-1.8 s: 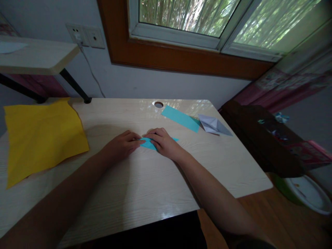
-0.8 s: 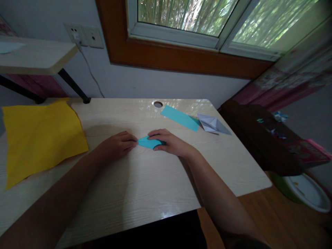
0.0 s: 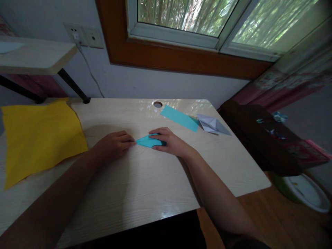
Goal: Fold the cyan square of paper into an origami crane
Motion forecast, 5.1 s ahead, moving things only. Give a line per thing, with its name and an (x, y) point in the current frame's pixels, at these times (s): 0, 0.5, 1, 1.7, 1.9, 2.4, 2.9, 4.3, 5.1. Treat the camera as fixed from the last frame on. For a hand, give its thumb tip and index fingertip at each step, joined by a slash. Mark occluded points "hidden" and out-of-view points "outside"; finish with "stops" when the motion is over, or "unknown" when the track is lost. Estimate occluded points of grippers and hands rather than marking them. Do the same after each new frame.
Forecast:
folded cyan origami paper: (150, 142) (150, 139) (151, 138) (148, 141) (146, 144) (144, 146) (145, 143) (140, 144) (141, 150)
left hand: (129, 145)/(136, 146) (129, 139)/(133, 137) (133, 143)/(140, 139) (131, 139)/(137, 138) (131, 135)/(131, 135) (138, 141)/(136, 133) (138, 140)/(134, 132) (139, 136)/(140, 125) (140, 141)/(144, 129)
right hand: (154, 149)/(148, 139) (153, 145)/(149, 135) (156, 139)/(150, 131) (153, 141)/(148, 138) (150, 143)/(146, 139) (144, 146)/(146, 132) (149, 137)/(152, 138) (148, 135)/(150, 143) (150, 135)/(154, 135)

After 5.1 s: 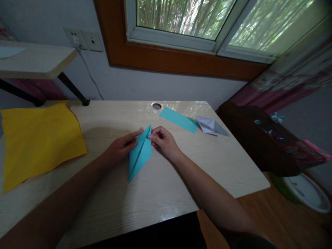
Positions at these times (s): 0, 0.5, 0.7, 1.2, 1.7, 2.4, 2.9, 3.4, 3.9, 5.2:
folded cyan origami paper: (140, 152) (138, 156) (138, 158) (139, 160) (140, 162) (138, 165) (133, 167) (135, 168) (146, 158) (145, 147)
left hand: (139, 143)/(143, 131) (138, 141)/(142, 131) (139, 142)/(143, 133) (139, 144)/(143, 134) (140, 145)/(143, 134) (141, 144)/(136, 142) (142, 142)/(139, 144) (140, 140)/(136, 145) (136, 135)/(132, 139) (135, 140)/(133, 141)
right hand: (148, 137)/(153, 136) (147, 140)/(150, 140) (146, 141)/(150, 141) (145, 142)/(149, 142) (146, 141)/(148, 141) (143, 145)/(148, 144) (140, 148)/(143, 147) (140, 148)/(141, 148) (138, 152)/(142, 149) (147, 149)/(148, 144)

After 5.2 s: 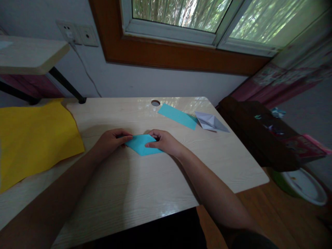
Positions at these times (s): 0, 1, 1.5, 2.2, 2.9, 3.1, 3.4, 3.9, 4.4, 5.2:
folded cyan origami paper: (144, 145) (142, 131) (142, 127) (144, 147) (142, 161) (142, 165) (140, 168) (139, 170) stops
left hand: (133, 138)/(132, 138) (123, 130)/(124, 128) (122, 127)/(121, 125) (129, 133)/(127, 126) (137, 136)/(134, 133) (139, 138)/(136, 135) (140, 139)/(137, 137) (141, 141)/(138, 139) stops
right hand: (146, 146)/(147, 141) (159, 128)/(159, 126) (160, 126)/(162, 124) (147, 140)/(149, 136) (141, 142)/(142, 140) (143, 140)/(142, 139) (142, 140)/(142, 140) (142, 142)/(143, 141) stops

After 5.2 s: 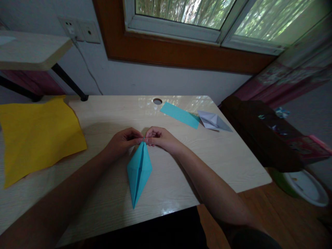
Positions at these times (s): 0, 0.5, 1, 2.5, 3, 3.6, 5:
folded cyan origami paper: (140, 170) (140, 168) (141, 160) (146, 139) (138, 138) (141, 133) (147, 137)
left hand: (143, 141)/(142, 138) (144, 138)/(141, 134) (139, 133)/(138, 129) (129, 129)/(128, 129) (123, 125)/(124, 127) (140, 141)/(141, 129) (134, 141)/(135, 129)
right hand: (144, 141)/(147, 140) (145, 136)/(145, 139) (142, 145)/(146, 144) (153, 130)/(149, 124) (141, 145)/(137, 132) (144, 140)/(144, 127) (153, 155)/(154, 137)

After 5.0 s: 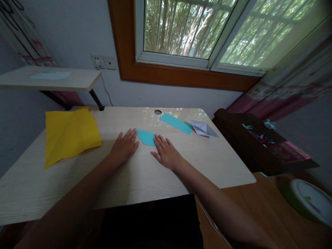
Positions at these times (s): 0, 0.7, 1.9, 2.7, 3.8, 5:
folded cyan origami paper: (147, 138) (147, 138) (147, 138) (143, 131) (144, 129) (140, 131)
left hand: (137, 142)/(139, 133) (136, 140)/(137, 130) (139, 138)/(136, 128) (126, 128)/(127, 121) (139, 136)/(138, 125) (132, 129)/(137, 125)
right hand: (152, 154)/(154, 140) (162, 162)/(159, 147) (162, 162)/(159, 147) (145, 137)/(145, 130) (151, 127)/(149, 135) (147, 131)/(146, 129)

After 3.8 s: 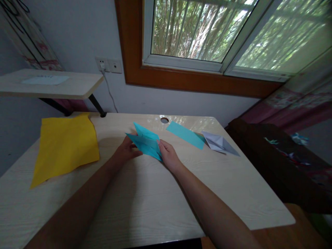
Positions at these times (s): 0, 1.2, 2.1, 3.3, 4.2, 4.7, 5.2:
folded cyan origami paper: (148, 144) (143, 146) (144, 141) (147, 145) (142, 148) (140, 147) (144, 145)
left hand: (142, 152)/(141, 137) (135, 141)/(140, 137) (140, 144)/(138, 142) (140, 145)/(142, 140) (138, 142)/(137, 135) (139, 143)/(137, 135) (142, 145)/(139, 135)
right hand: (156, 142)/(154, 150) (152, 146)/(150, 143) (157, 142)/(153, 138) (153, 144)/(152, 142) (153, 146)/(152, 140) (149, 152)/(146, 146) (150, 151)/(146, 148)

